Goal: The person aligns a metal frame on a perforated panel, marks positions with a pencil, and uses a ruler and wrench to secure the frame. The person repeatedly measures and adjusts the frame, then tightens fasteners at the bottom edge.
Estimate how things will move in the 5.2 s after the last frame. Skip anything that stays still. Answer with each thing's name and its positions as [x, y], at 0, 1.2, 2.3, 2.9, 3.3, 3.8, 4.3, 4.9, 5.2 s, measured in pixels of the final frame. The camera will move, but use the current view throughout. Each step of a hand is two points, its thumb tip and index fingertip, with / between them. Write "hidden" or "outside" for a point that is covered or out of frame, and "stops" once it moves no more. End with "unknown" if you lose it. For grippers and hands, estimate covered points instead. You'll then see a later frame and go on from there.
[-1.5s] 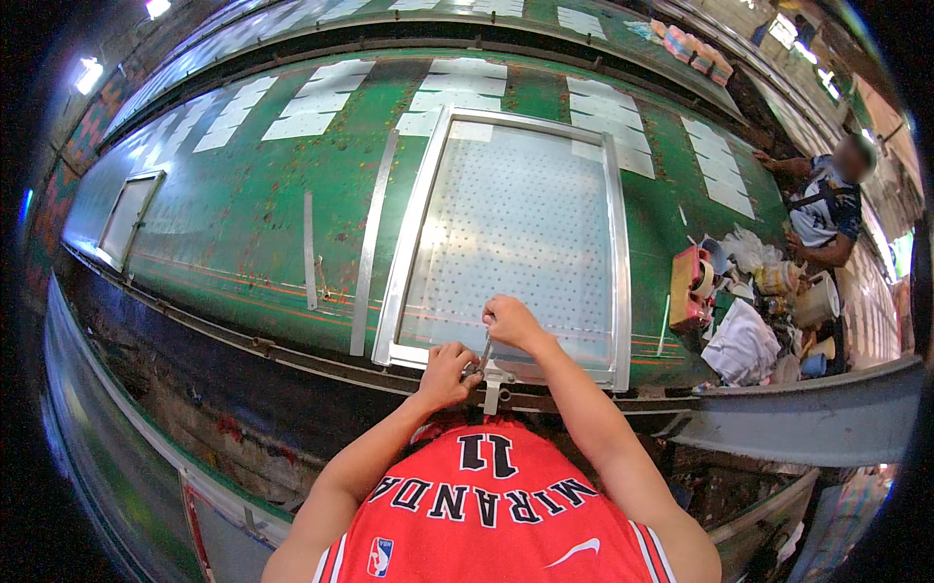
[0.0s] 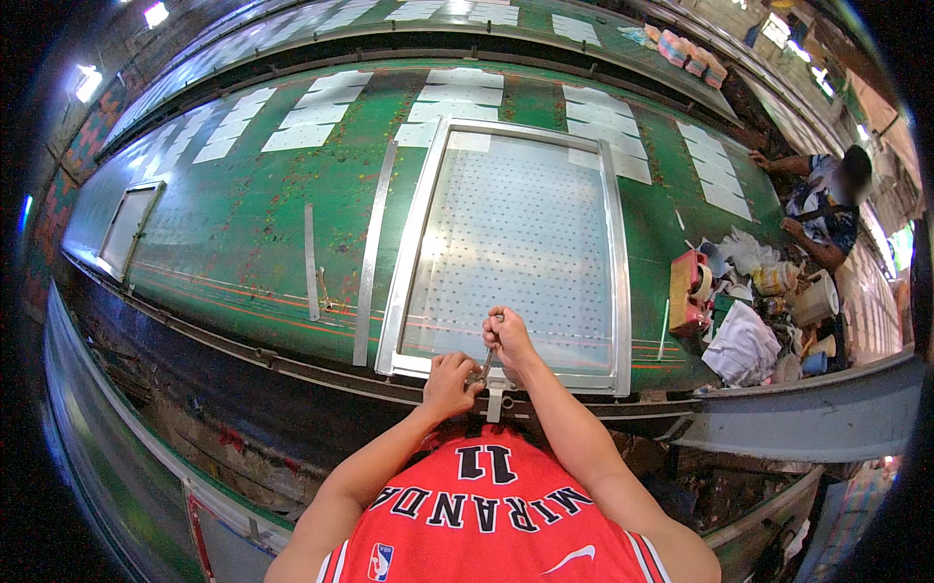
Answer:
metal wrench: [489, 356] [488, 363] [482, 360] [486, 359] [490, 361] [486, 353] [522, 368] [526, 373] [528, 373]
left hand: [480, 386]/[477, 371] [484, 386]/[475, 373] [484, 388]/[476, 362] [488, 384]/[483, 367] [483, 383]/[478, 365] [485, 386]/[477, 367] [503, 392]/[496, 371] [505, 386]/[493, 370] [504, 385]/[495, 370]
right hand: [490, 315]/[489, 312] [501, 304]/[492, 315] [484, 301]/[476, 312] [507, 296]/[499, 318] [501, 298]/[494, 315] [498, 294]/[491, 309] [534, 308]/[526, 324] [554, 315]/[543, 328] [561, 320]/[550, 331]

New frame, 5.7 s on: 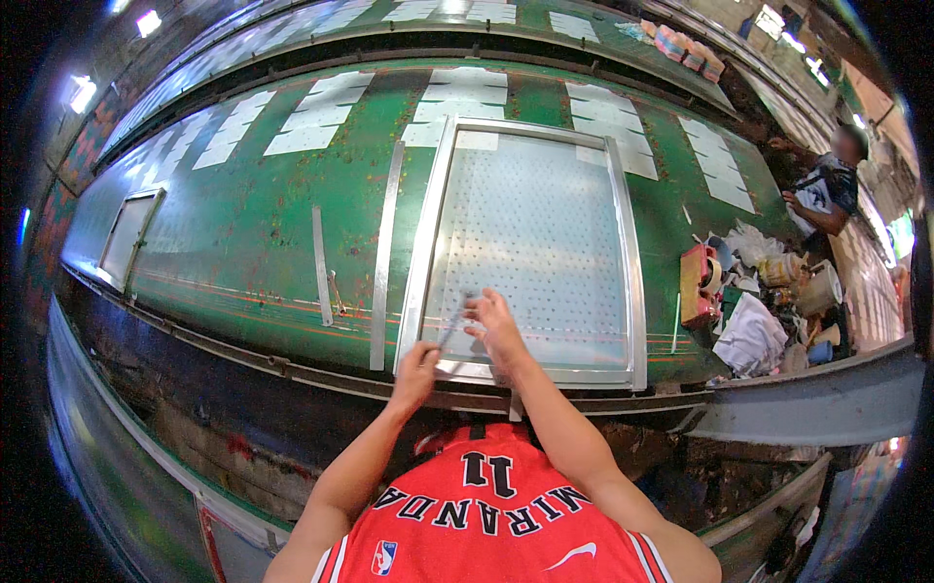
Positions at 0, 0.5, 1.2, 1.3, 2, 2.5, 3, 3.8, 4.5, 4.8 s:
metal wrench: [452, 324] [347, 308] stops
long steel ruler: [384, 254] [384, 254] [384, 254] [388, 234] [297, 247] [281, 281] stops
light green pencil: [676, 322] [676, 322] [676, 322] [676, 322] [676, 322] [676, 322] [676, 322] [676, 322] [486, 333] [358, 281]
left hand: [434, 351]/[435, 350] [355, 334]/[338, 324] [395, 311]/[374, 303] [389, 313]/[367, 307] [332, 296]/[336, 301] [316, 300]/[302, 295] [420, 312]/[397, 298] [409, 309]/[391, 295] [464, 324]/[471, 329] [374, 297]/[384, 304]
right hand: [486, 297]/[477, 296] [587, 328]/[586, 328] [629, 337]/[644, 330] [629, 337]/[645, 331] [616, 311]/[629, 300] [625, 326]/[640, 316] [621, 340]/[643, 328] [635, 343]/[646, 335] [496, 346]/[497, 341] [423, 356]/[423, 351]

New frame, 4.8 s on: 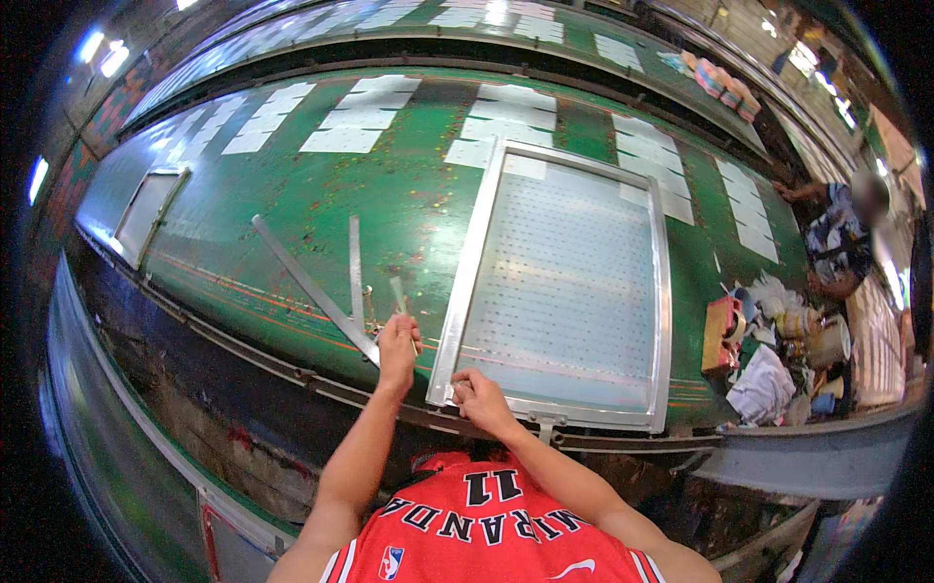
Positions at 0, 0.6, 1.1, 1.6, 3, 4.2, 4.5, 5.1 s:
aluminium screen frame: [562, 284] [562, 284] [562, 284] [562, 284] [557, 259] [508, 316] [513, 313] [556, 289]
light green pencil: [401, 306] [427, 337] [421, 342] [424, 354] [331, 292] stops
left hand: [412, 320]/[421, 328] [404, 351]/[409, 339] [389, 354]/[401, 340] [401, 366]/[410, 354] [437, 335]/[415, 318] [370, 372]/[358, 358] [372, 370]/[360, 359] [415, 349]/[400, 335]
right hand: [456, 384]/[455, 377] [463, 336]/[459, 329] [458, 337]/[454, 330] [449, 355]/[444, 345] [656, 366]/[675, 365] [598, 427]/[621, 416] [607, 420]/[631, 406] [649, 395]/[668, 382]

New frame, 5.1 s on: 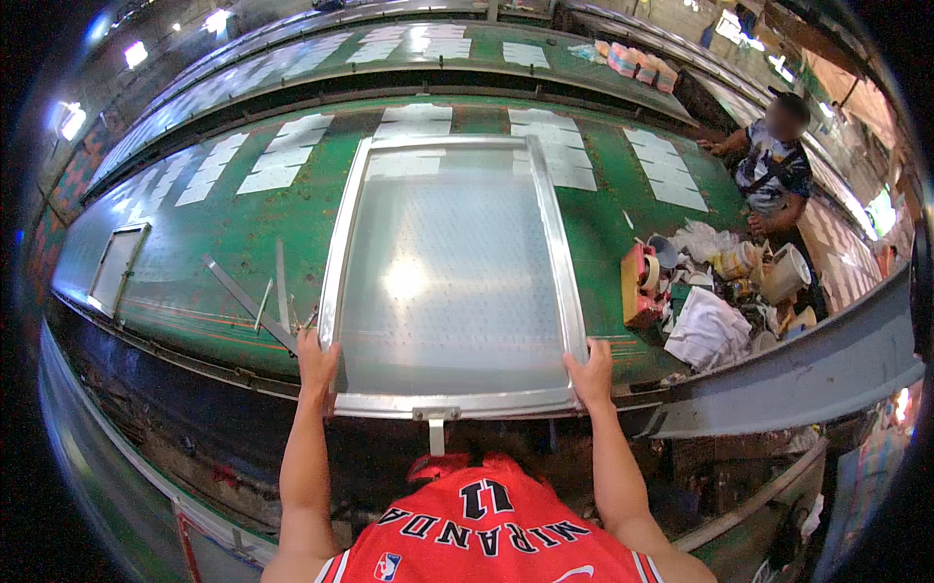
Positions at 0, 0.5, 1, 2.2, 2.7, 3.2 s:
aluminium screen frame: [451, 270] [463, 252] [470, 267] [475, 275] stops
left hand: [334, 343]/[321, 332] [354, 321]/[340, 309] [364, 331]/[348, 318] [464, 462]/[474, 455] [457, 455]/[451, 460] [539, 462]/[537, 450]
right hand: [567, 356]/[587, 340] [565, 346]/[585, 333] [568, 351]/[587, 340] [514, 487]/[510, 489] [549, 506]/[552, 509] [568, 489]/[564, 489]

